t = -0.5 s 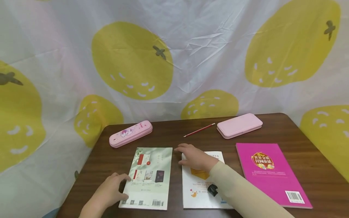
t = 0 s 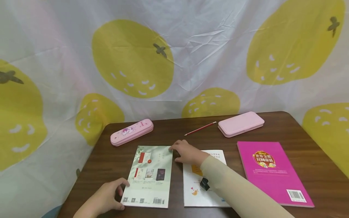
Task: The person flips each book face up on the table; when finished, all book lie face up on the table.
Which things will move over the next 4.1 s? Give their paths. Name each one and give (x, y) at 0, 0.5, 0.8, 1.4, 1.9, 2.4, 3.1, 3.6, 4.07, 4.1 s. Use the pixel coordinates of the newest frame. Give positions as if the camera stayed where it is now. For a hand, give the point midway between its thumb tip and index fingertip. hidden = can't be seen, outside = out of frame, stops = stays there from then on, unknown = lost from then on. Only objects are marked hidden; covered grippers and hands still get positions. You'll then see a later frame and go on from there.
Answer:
white and pale green book with dark cover picture: (150, 175) (150, 175) (151, 175) (148, 170) (142, 159) (140, 151) (141, 155) (144, 169) (146, 173) (146, 173)
left hand: (132, 191) (131, 192) (131, 192) (129, 193) (120, 178) (110, 168) (109, 167) (117, 178) (123, 188) (123, 188)
right hand: (174, 152) (174, 150) (173, 150) (173, 148) (173, 141) (174, 133) (172, 137) (171, 151) (171, 155) (171, 156)

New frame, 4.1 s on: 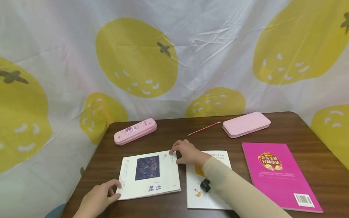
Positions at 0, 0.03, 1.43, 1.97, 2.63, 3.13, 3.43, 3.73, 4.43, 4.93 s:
left hand: (126, 187) (126, 187) (130, 163) (127, 169) (123, 177) (120, 186) (120, 191) (122, 195) (129, 188) (167, 178)
right hand: (175, 155) (175, 156) (177, 179) (179, 168) (177, 160) (175, 155) (172, 152) (169, 152) (177, 151) (211, 154)

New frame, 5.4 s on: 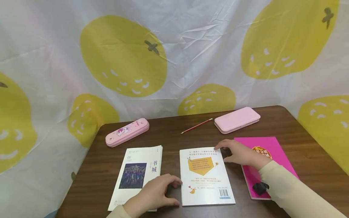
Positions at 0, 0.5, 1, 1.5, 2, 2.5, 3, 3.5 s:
white book with orange bear illustration: (205, 174) (205, 174) (206, 176) (204, 173) (201, 165) (196, 158) (194, 151) (197, 153)
left hand: (182, 189) (186, 194) (186, 194) (184, 195) (178, 184) (178, 178) (170, 169) (170, 166)
right hand: (217, 152) (217, 153) (218, 152) (219, 150) (219, 143) (219, 136) (220, 134) (222, 135)

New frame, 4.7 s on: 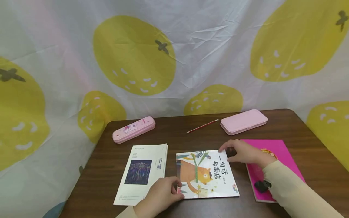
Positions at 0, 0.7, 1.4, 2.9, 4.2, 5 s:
left hand: (185, 187) (181, 156) (182, 156) (177, 176) (191, 189) (248, 188)
right hand: (222, 154) (227, 172) (229, 183) (228, 158) (231, 145) (281, 146)

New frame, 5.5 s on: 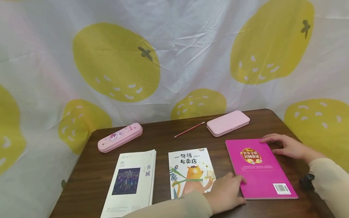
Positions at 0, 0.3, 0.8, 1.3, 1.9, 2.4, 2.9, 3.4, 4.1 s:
magenta book: (258, 167) (258, 167) (262, 168) (260, 160) (257, 150) (258, 146) (259, 156) (260, 169) (259, 168)
left hand: (245, 188) (244, 187) (242, 189) (237, 180) (234, 167) (233, 162) (233, 167) (235, 177) (238, 182)
right hand: (262, 144) (262, 144) (266, 145) (268, 141) (271, 131) (274, 125) (270, 136) (268, 149) (266, 149)

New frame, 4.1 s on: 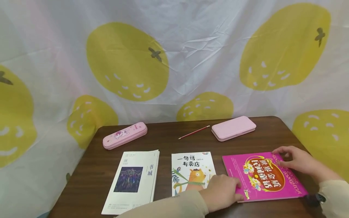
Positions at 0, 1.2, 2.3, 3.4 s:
left hand: (241, 188) (225, 159) (224, 173) (240, 194)
right hand: (271, 157) (290, 183) (283, 168) (267, 152)

